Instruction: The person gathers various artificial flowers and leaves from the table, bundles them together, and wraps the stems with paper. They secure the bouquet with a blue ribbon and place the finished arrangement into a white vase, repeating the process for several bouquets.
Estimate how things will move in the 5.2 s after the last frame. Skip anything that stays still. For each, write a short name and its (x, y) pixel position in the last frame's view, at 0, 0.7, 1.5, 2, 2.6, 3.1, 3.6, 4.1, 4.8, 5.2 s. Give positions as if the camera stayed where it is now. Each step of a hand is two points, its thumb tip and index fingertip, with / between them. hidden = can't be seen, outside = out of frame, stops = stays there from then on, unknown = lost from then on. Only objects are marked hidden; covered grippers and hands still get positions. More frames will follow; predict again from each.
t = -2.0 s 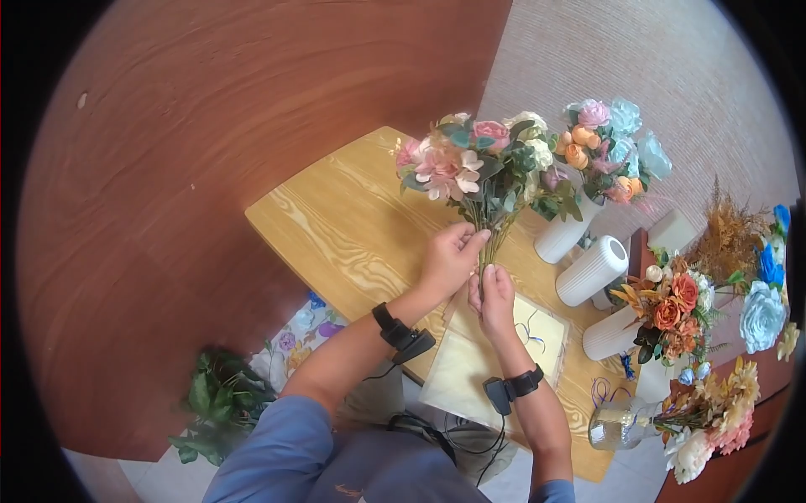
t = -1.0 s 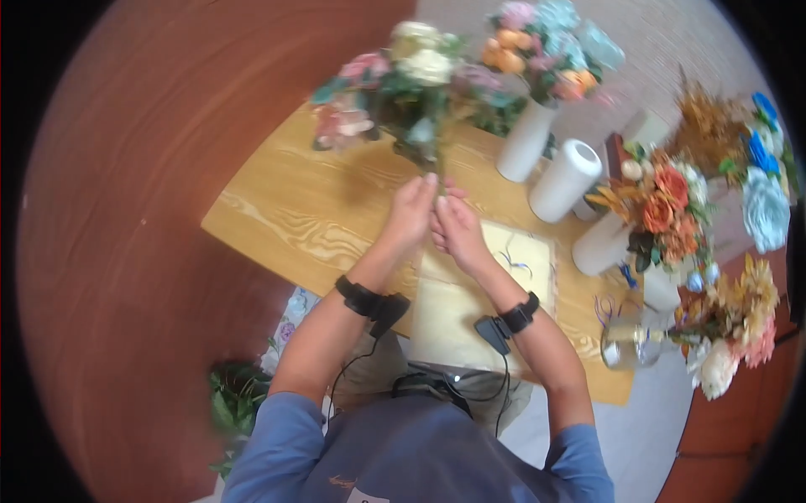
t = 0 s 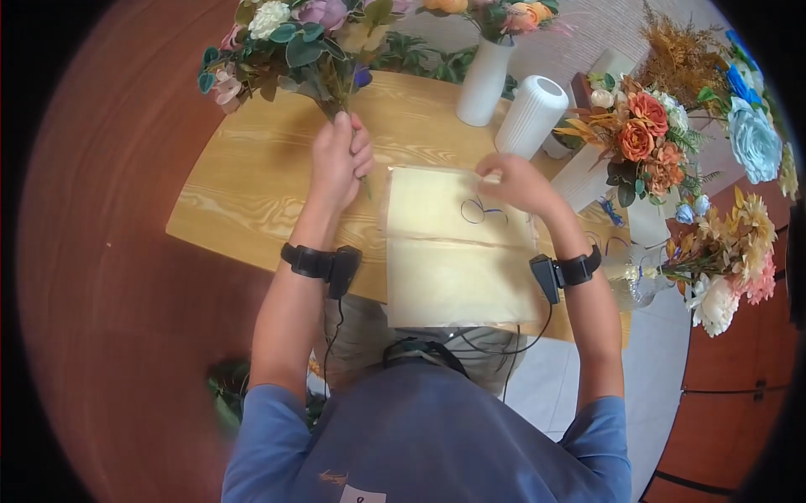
mixed artificial flower bouquet: (309, 48) (344, 60) (378, 63) (409, 73) (383, 60) (371, 63) (361, 62) (342, 59) (323, 60) (282, 72)
thin blue ribbon: (482, 209) (422, 139) (422, 155) (422, 166) (421, 164) (396, 180) (388, 175) (378, 178) (358, 139) (329, 140)
left hand: (345, 114)/(360, 125) (388, 138)/(383, 137) (408, 149)/(410, 147) (408, 160)/(416, 160) (390, 147)/(396, 174) (378, 157)/(377, 190) (364, 161)/(370, 189) (347, 152)/(363, 177) (331, 136)/(341, 154) (308, 136)/(314, 145)
right hand: (479, 185)/(483, 172) (438, 132)/(436, 137) (393, 138)/(391, 141) (320, 187)/(324, 175) (425, 138)/(418, 142) (365, 159)/(344, 158) (338, 144)/(316, 160) (359, 172)/(351, 174) (360, 128)/(372, 145) (336, 128)/(346, 141)

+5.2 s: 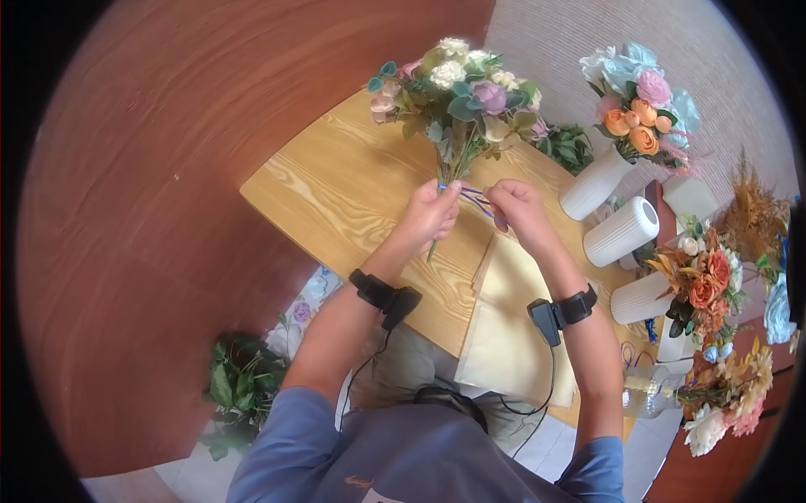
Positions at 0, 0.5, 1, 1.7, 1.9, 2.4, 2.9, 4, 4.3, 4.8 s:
mixed artificial flower bouquet: (456, 107) (446, 109) (458, 115) (460, 113) (451, 112) (471, 122) (478, 124) (440, 104) (472, 110) (487, 116)
thin blue ribbon: (467, 192) (462, 192) (467, 199) (470, 200) (467, 198) (475, 203) (456, 198) (438, 184) (466, 195) (486, 208)
left hand: (459, 183)/(459, 194) (453, 185)/(450, 195) (458, 192)/(454, 201) (455, 199)/(455, 208) (455, 196)/(461, 199) (463, 205)/(470, 199) (465, 204)/(468, 203) (442, 183)/(463, 194) (468, 194)/(480, 207) (475, 204)/(496, 221)
right hand: (490, 190)/(494, 207) (486, 191)/(491, 207) (484, 207)/(485, 216) (494, 201)/(493, 210) (492, 203)/(494, 212) (503, 199)/(510, 206) (459, 207)/(465, 212) (502, 183)/(493, 182) (470, 184)/(451, 172) (477, 193)/(447, 195)

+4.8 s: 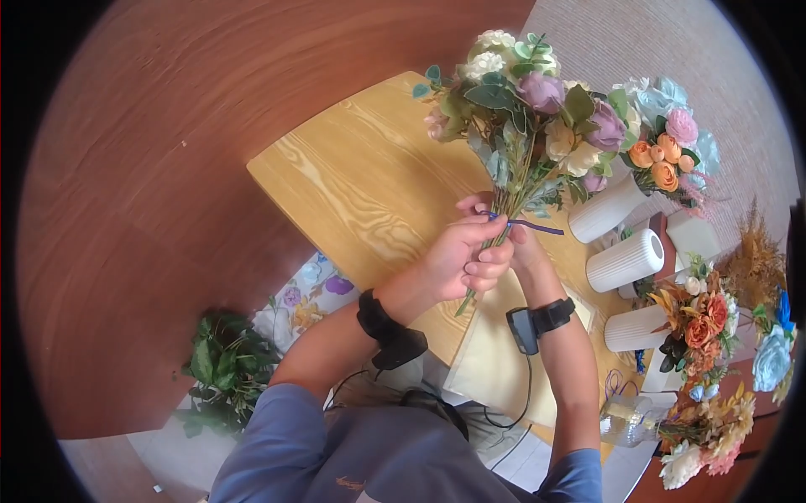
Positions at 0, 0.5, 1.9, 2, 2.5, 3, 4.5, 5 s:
mixed artificial flower bouquet: (523, 128) (527, 135) (512, 142) (512, 142) (506, 145) (509, 147) (497, 135) (518, 138)
thin blue ribbon: (506, 221) (503, 220) (494, 227) (492, 228) (478, 228) (481, 229) (454, 213) (477, 225)
left hand: (496, 216)/(516, 237) (501, 220)/(518, 239) (482, 219)/(483, 233) (481, 221)/(479, 235) (473, 231)/(486, 227) (470, 227)/(482, 228) (459, 215)/(464, 224) (479, 227)/(499, 241)
right hand: (498, 205)/(467, 202) (505, 199)/(475, 185) (508, 220)/(507, 239) (504, 221)/(501, 238) (497, 231)/(492, 241) (501, 234)/(497, 243) (496, 219)/(493, 221) (483, 224)/(456, 196)

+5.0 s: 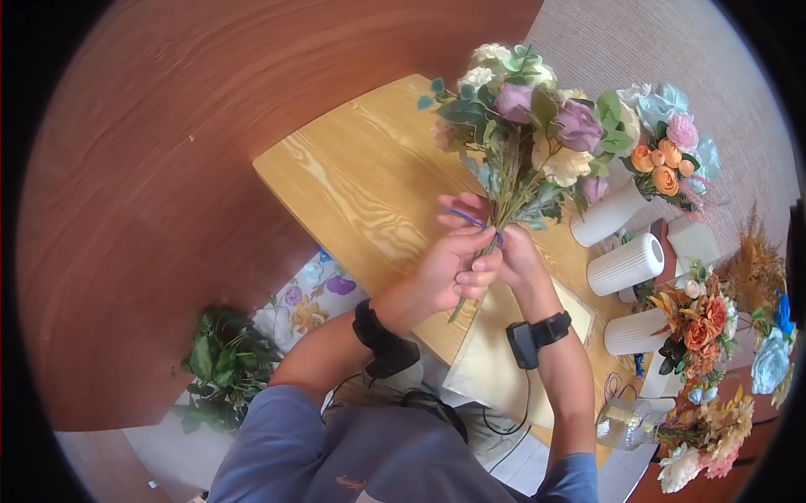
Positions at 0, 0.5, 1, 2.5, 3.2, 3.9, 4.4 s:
mixed artificial flower bouquet: (523, 141) (517, 143) (493, 150) (544, 208) (533, 206) stops
thin blue ribbon: (481, 225) (493, 234) (485, 234) (539, 246) (517, 249) stops
left hand: (483, 227)/(502, 241) (482, 226)/(501, 239) (469, 227)/(479, 240) (522, 250)/(530, 258) (510, 241)/(510, 240) (515, 245)/(515, 244) (515, 249)/(516, 247)
right hand: (487, 223)/(461, 196) (484, 229)/(471, 220) (493, 238)/(489, 231) (532, 250)/(532, 250) (514, 254)/(514, 255) (526, 260)/(525, 260) (519, 256)/(517, 252)

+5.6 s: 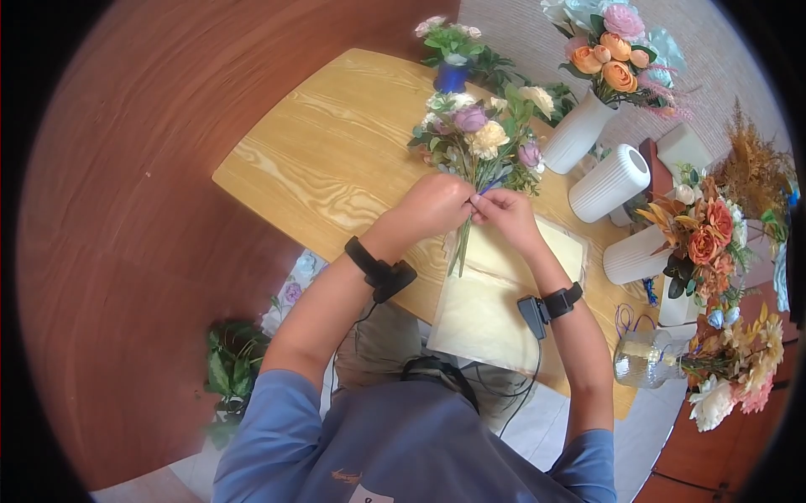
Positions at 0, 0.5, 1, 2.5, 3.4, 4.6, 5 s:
thin blue ribbon: (480, 195) (479, 199) (482, 201) (479, 203) (481, 202) (482, 215) (474, 218)
left hand: (467, 202)/(464, 203) (468, 208)/(460, 207) (473, 208)/(472, 209) (469, 204)/(471, 207) (465, 198)/(462, 200) (471, 184)/(466, 191) (453, 187)/(457, 188)
right hand: (475, 198)/(474, 209) (479, 196)/(480, 200) (481, 193)/(480, 197) (480, 215)/(483, 209) (501, 208)/(500, 215) (503, 193)/(502, 202) (500, 199)/(497, 203)

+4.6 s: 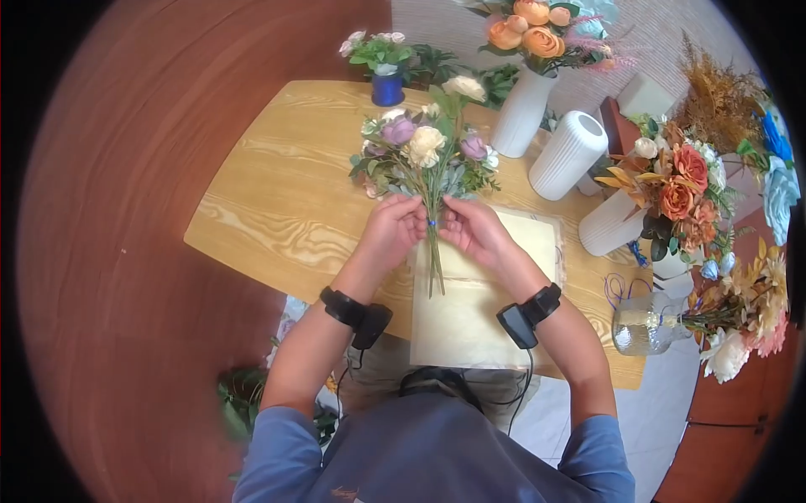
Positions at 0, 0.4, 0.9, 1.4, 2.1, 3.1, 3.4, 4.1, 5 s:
mixed artificial flower bouquet: (426, 156) (420, 161) (421, 156) (372, 125) (399, 139) (362, 128) (328, 126) (292, 127) (303, 127)
thin blue ribbon: (433, 224) (426, 228) (437, 225) (395, 193) (415, 210) (384, 198) (353, 188) (343, 170) (353, 173)
small cream wrapping paper: (497, 246) (497, 246) (497, 246) (473, 251) (460, 254) (428, 231) (390, 214) (367, 192) (374, 194)
left hand: (414, 196)/(411, 204) (399, 202)/(404, 203) (429, 222)/(425, 224) (390, 192)/(389, 188) (407, 210)/(408, 203) (378, 204)/(378, 197) (351, 189)/(352, 181) (334, 176)/(337, 169) (348, 176)/(350, 169)
right hand: (450, 196)/(451, 205) (449, 202)/(447, 207) (461, 204)/(459, 198) (491, 230)/(496, 219) (476, 216)/(474, 212) (440, 189)/(442, 185) (413, 175)/(422, 168) (384, 192)/(368, 193) (379, 208)/(374, 202)

